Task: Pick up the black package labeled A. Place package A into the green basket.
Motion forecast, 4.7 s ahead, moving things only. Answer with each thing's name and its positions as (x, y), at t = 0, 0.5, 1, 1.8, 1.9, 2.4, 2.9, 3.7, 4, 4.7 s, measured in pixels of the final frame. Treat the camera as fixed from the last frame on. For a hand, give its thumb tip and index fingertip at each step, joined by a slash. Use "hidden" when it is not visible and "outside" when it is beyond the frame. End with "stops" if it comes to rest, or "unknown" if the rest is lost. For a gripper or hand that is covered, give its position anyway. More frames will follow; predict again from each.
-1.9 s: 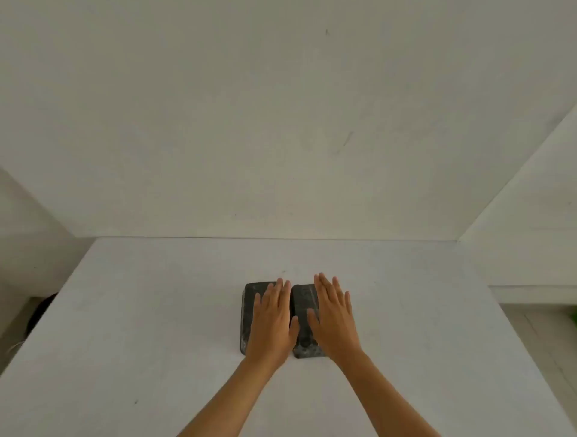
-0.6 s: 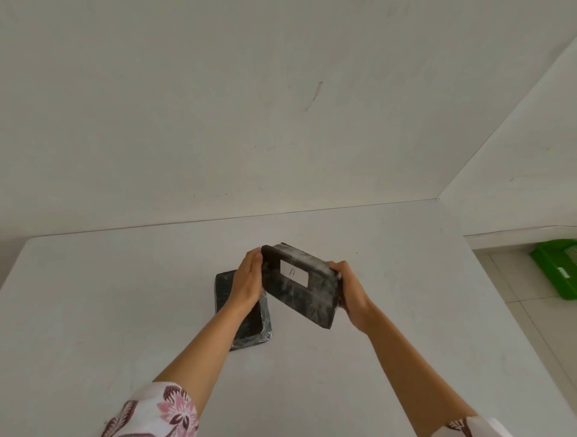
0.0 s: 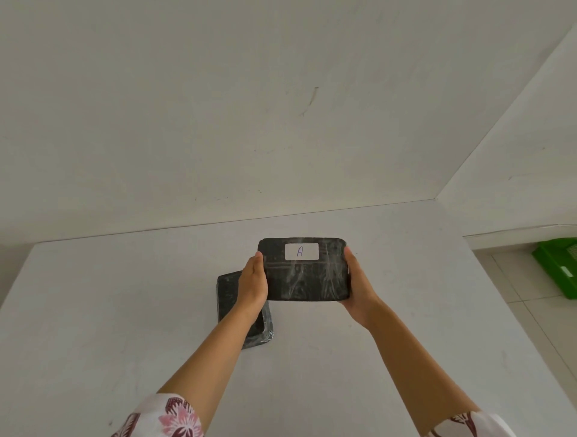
black package labeled A: (304, 269) (321, 283) (403, 301) (561, 314) outside outside outside outside outside outside
left hand: (257, 252)/(263, 254) (277, 268)/(283, 272) (353, 290)/(360, 296) (516, 297)/(509, 304) (536, 298)/(527, 304) outside outside outside outside outside/(574, 262)
right hand: (344, 249)/(322, 254) (354, 266)/(347, 273) (437, 278)/(429, 286) outside outside outside outside outside outside outside

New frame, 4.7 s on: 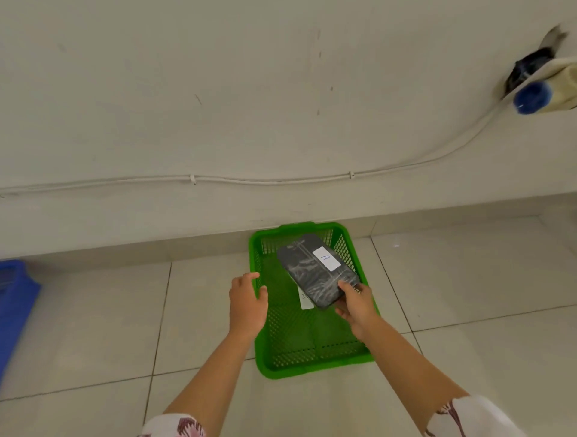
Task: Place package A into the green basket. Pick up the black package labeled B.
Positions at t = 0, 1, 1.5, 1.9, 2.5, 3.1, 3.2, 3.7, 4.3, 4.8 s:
black package labeled A: (318, 270) (294, 259) stops
left hand: (263, 286)/(259, 274) (258, 318)/(257, 284) (262, 316)/(259, 283) (264, 306)/(258, 274) unknown
right hand: (339, 283)/(348, 284) (300, 294)/(293, 268) (293, 296)/(294, 264) (307, 292)/(306, 257) unknown

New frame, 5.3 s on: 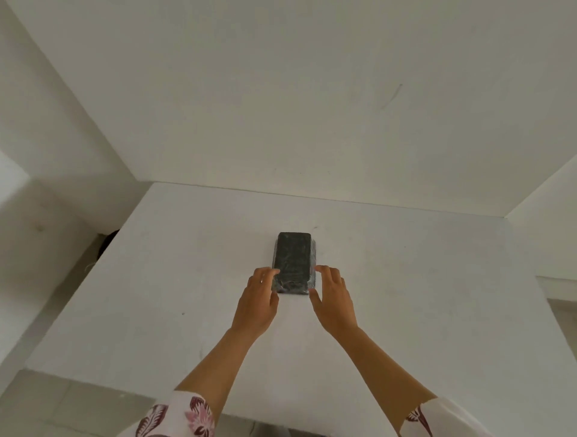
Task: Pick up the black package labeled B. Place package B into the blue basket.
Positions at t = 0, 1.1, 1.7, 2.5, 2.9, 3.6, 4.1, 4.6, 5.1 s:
black package labeled B: (294, 262) (297, 261) (299, 250) (312, 227) (308, 238) (314, 244) (370, 257) (488, 310) outside
left hand: (275, 287)/(277, 268) (283, 232)/(296, 231) (278, 210)/(272, 231) (276, 218)/(289, 229) (268, 210)/(274, 219) (281, 226)/(289, 236) (327, 245)/(334, 251) (434, 306)/(432, 308) outside
right hand: (310, 287)/(316, 267) (278, 271)/(298, 251) (317, 229)/(309, 242) (308, 235)/(320, 240) (317, 241)/(323, 238) (333, 242)/(344, 248) (399, 263)/(405, 263) (551, 331)/(545, 327) outside

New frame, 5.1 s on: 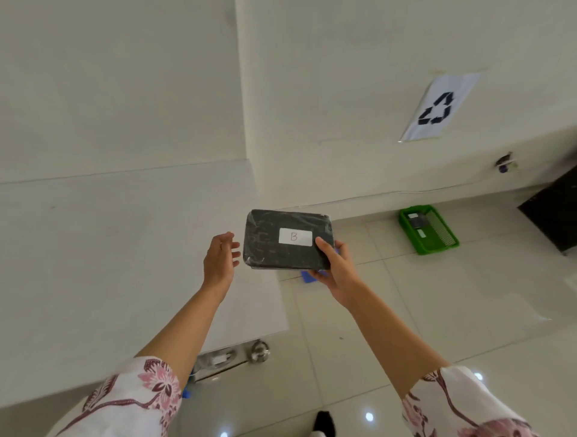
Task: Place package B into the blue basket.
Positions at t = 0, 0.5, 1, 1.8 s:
black package labeled B: (288, 240) (370, 205) (374, 186) (317, 235)
left hand: (229, 235)/(234, 236) (317, 202)/(319, 204) (336, 182)/(337, 186) (305, 232)/(305, 232)
right hand: (315, 241)/(323, 244) (394, 203)/(397, 208) (391, 185)/(394, 188) (326, 233)/(328, 235)

